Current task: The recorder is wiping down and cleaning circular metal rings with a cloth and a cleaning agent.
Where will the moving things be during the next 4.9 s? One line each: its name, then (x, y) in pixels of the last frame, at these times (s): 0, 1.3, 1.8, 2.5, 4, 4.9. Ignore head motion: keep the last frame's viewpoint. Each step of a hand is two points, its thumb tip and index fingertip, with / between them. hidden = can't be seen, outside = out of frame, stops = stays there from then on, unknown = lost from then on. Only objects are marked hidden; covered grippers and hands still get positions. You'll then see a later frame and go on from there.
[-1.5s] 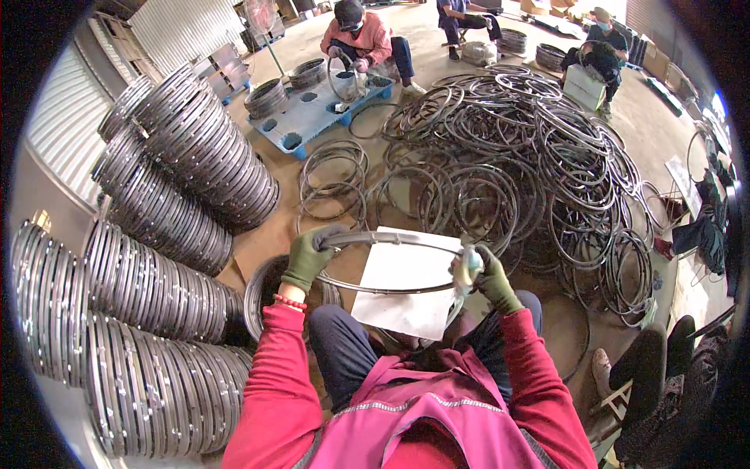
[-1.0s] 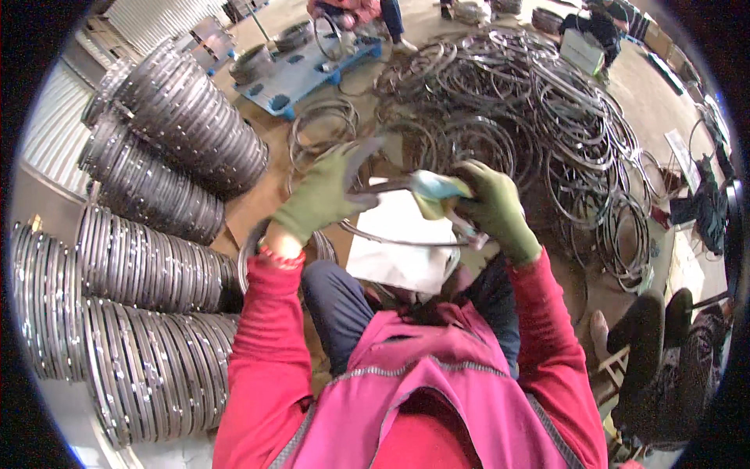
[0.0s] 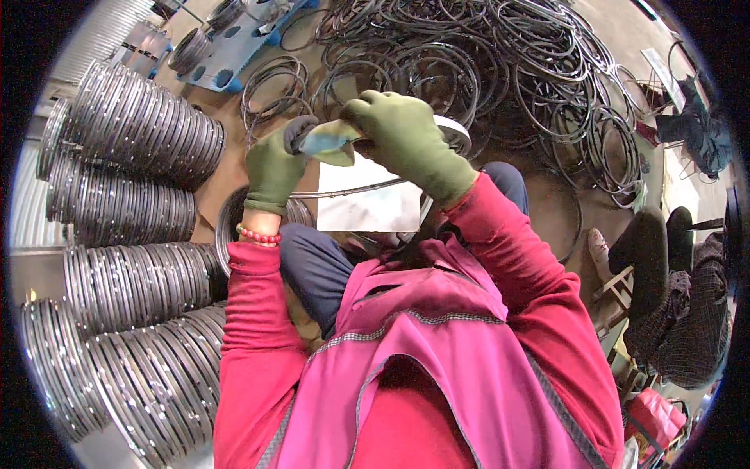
circular metal ring: (369, 156) (405, 164) (376, 162) (376, 155) (356, 159) (355, 160)
multicolored cleaning cloth: (332, 141) (481, 143) (432, 133) (342, 143) (330, 144) (410, 143)
left hand: (309, 143)/(311, 120) (391, 173)/(387, 125) (356, 155)/(355, 122) (309, 151)/(313, 125) (324, 139)/(322, 116) (313, 140)/(313, 120)
right hand: (362, 134)/(358, 116) (474, 149)/(482, 117) (439, 140)/(436, 109) (367, 141)/(360, 116) (359, 141)/(353, 119) (421, 151)/(420, 111)

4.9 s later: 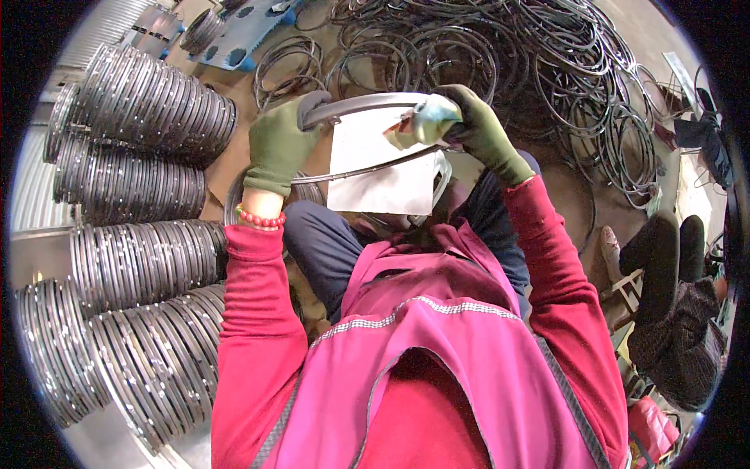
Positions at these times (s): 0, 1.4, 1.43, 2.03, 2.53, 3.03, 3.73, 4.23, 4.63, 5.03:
circular metal ring: (366, 137) (362, 134) (360, 131) (379, 129) (371, 137) (358, 142) (356, 143) (372, 137) (370, 135) (359, 146)
multicolored cleaning cloth: (424, 122) (368, 118) (371, 110) (437, 47) (343, 117) (380, 115) (354, 131) (518, 72) (382, 101) (361, 122)
left hand: (322, 116)/(323, 95) (301, 117)/(308, 93) (301, 115)/(308, 92) (301, 129)/(301, 106) (304, 140)/(297, 92) (296, 134)/(294, 99) (311, 135)/(318, 101) (285, 137)/(285, 114) (306, 134)/(287, 95) (310, 123)/(309, 97)
right hand: (436, 130)/(435, 89) (391, 120)/(386, 81) (394, 119)/(388, 79) (474, 58)/(472, 41) (369, 108)/(367, 93) (400, 125)/(395, 88) (375, 143)/(369, 104) (540, 84)/(537, 66) (397, 105)/(404, 79) (385, 132)/(381, 93)

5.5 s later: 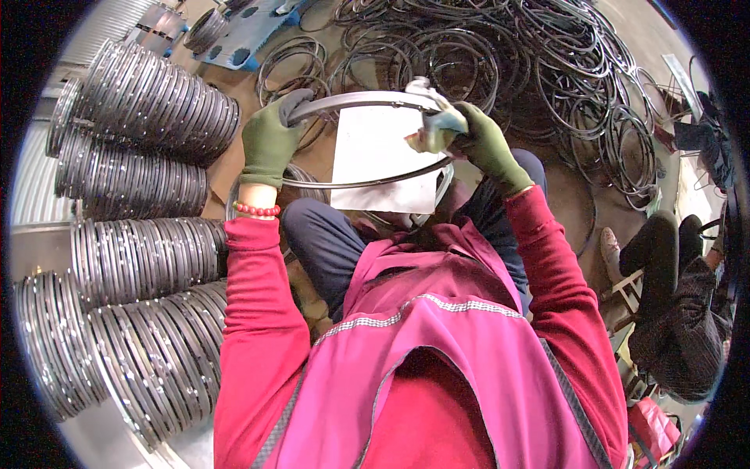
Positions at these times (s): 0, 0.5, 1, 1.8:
circular metal ring: (363, 140) (357, 143) (374, 150) (375, 157)
multicolored cleaning cloth: (434, 121) (394, 110) (447, 121) (393, 124)
left hand: (313, 116)/(313, 92) (323, 119)/(322, 94) (369, 126)/(367, 96) (302, 126)/(298, 101)
right hand: (445, 139)/(449, 106) (418, 132)/(419, 94) (459, 145)/(466, 104) (407, 129)/(404, 93)

